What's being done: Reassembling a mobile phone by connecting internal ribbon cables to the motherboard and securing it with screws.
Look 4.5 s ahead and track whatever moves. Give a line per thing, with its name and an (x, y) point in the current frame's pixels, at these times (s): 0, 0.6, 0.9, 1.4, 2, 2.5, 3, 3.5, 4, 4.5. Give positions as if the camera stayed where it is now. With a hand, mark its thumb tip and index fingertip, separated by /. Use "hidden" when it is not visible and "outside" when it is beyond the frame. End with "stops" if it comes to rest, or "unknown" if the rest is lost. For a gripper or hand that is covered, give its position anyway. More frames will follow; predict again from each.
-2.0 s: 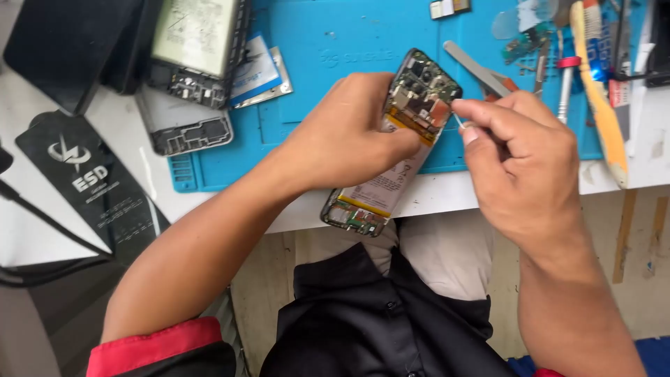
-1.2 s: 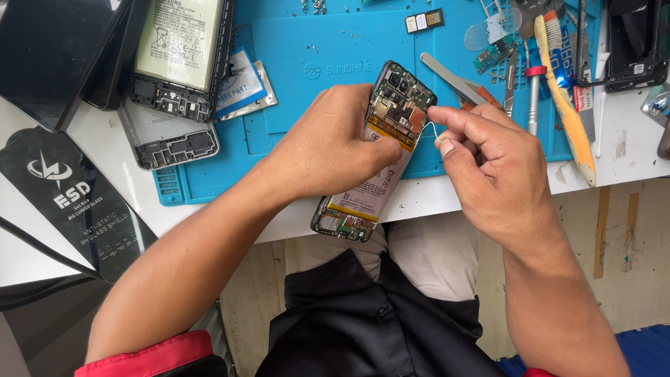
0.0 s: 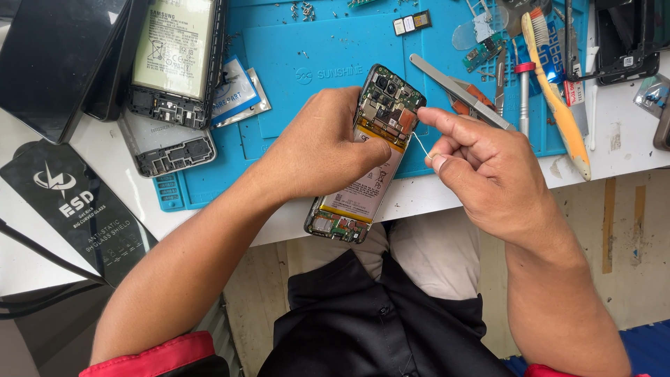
left hand: (379, 146)/(392, 135) (381, 147)/(393, 140) (377, 146)/(374, 142) (382, 149)/(376, 143) (382, 142)/(391, 138) (378, 141)/(386, 140) (378, 140)/(393, 130) (377, 140)/(398, 127) (380, 142)/(381, 137) (385, 141)/(385, 139)
right hand: (434, 156)/(420, 111) (444, 151)/(426, 113) (439, 157)/(427, 119) (421, 140)/(421, 136) (424, 133)/(426, 133) (426, 124)/(428, 121) (424, 122)/(417, 127) (426, 122)/(424, 124) (443, 127)/(444, 125) (430, 129)/(431, 129)

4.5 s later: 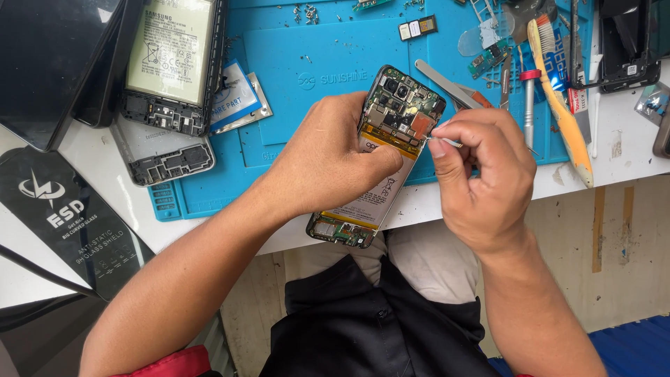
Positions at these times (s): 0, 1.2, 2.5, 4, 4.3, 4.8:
left hand: (392, 150)/(392, 148) (400, 152)/(401, 143) (400, 161)/(390, 149) (398, 164)/(383, 151) stops
right hand: (438, 138)/(438, 137) (444, 151)/(447, 137) (449, 190)/(437, 131) (457, 175)/(443, 112) (451, 163)/(446, 104) (449, 172)/(444, 107)

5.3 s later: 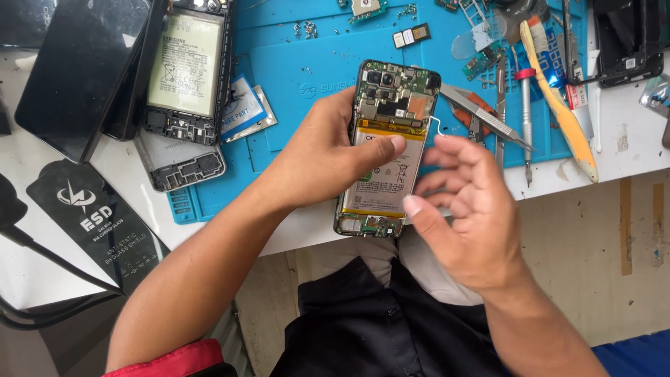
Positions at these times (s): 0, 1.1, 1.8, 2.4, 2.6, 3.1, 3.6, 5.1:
opened phone with exposed battery and motherboard: (386, 151) (415, 154) (415, 154) (410, 154) (414, 153) (413, 153) (412, 152) (360, 138)
left hand: (404, 138)/(406, 116) (419, 174)/(419, 123) (416, 176)/(436, 107) (408, 178)/(431, 137) (405, 175)/(446, 115) (398, 179)/(442, 130) (402, 176)/(438, 101) (347, 184)/(402, 87)
right hand: (408, 203)/(440, 142) (411, 205)/(416, 165) (412, 205)/(415, 165) (407, 205)/(412, 166) (404, 205)/(413, 166) (402, 205)/(409, 172) (401, 207)/(411, 173) (447, 250)/(427, 212)

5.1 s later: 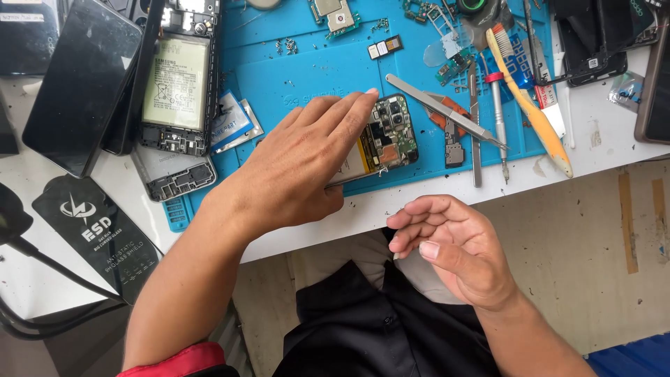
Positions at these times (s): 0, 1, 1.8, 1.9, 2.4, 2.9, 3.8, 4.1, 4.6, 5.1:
silver screwdriver with red cap: (499, 126) (499, 126) (499, 126) (499, 126) (499, 126) (499, 126) (564, 115) (490, 101) (445, 102) (439, 102)
left hand: (331, 188)/(374, 95) (332, 190)/(370, 114) (333, 182)/(376, 128) (343, 187)/(379, 143) (343, 176)/(381, 158) (349, 178)/(381, 159) (363, 185)/(364, 114) stops
right hand: (426, 245)/(408, 211) (456, 232)/(442, 200) (500, 200)/(504, 174) (507, 196)/(512, 173) (499, 197)/(502, 180) (523, 129)/(523, 118) (598, 97)/(569, 106) (486, 100)/(504, 83) (449, 105)/(506, 52) (439, 106)/(488, 56)

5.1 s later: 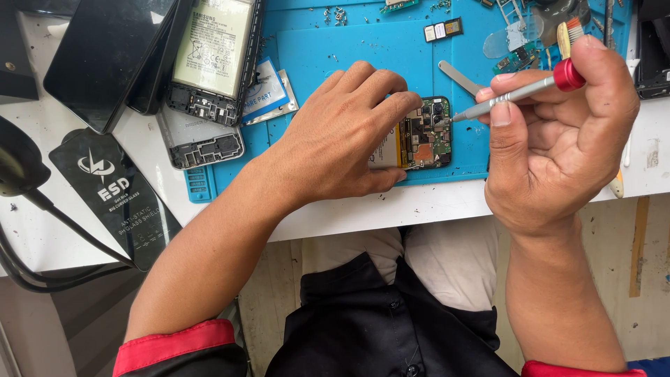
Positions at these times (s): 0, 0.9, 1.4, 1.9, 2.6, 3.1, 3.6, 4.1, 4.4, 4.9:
silver screwdriver with red cap: (515, 96) hidden hidden (450, 125) (488, 109) (497, 109) (495, 114) (497, 112) (503, 115) (506, 109)
left hand: (395, 178)/(414, 103) (414, 151)/(426, 94) (402, 160)/(401, 109) (403, 168)/(398, 121) (401, 177)/(411, 117) (399, 158)/(407, 124) (406, 159)/(404, 132) (394, 145)/(405, 131) (399, 142)/(405, 133) (404, 132)/(405, 134)

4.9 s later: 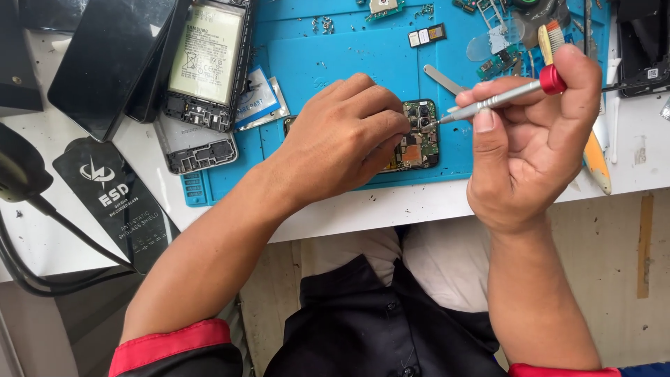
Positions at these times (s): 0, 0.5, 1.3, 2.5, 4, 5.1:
silver screwdriver with red cap: (494, 102) (494, 105) (501, 105) (494, 92) (511, 118) (493, 173)
left hand: (399, 128)/(400, 130) (394, 120)/(400, 122) (399, 131)/(403, 125) (400, 132)/(391, 135) (373, 80)/(368, 83) (281, 25)/(261, 44)
right hand: (485, 112)/(561, 55) (472, 114)/(566, 60) (481, 114)/(582, 64) (481, 95)/(567, 38) (503, 123)/(597, 80) (486, 178)/(569, 152)

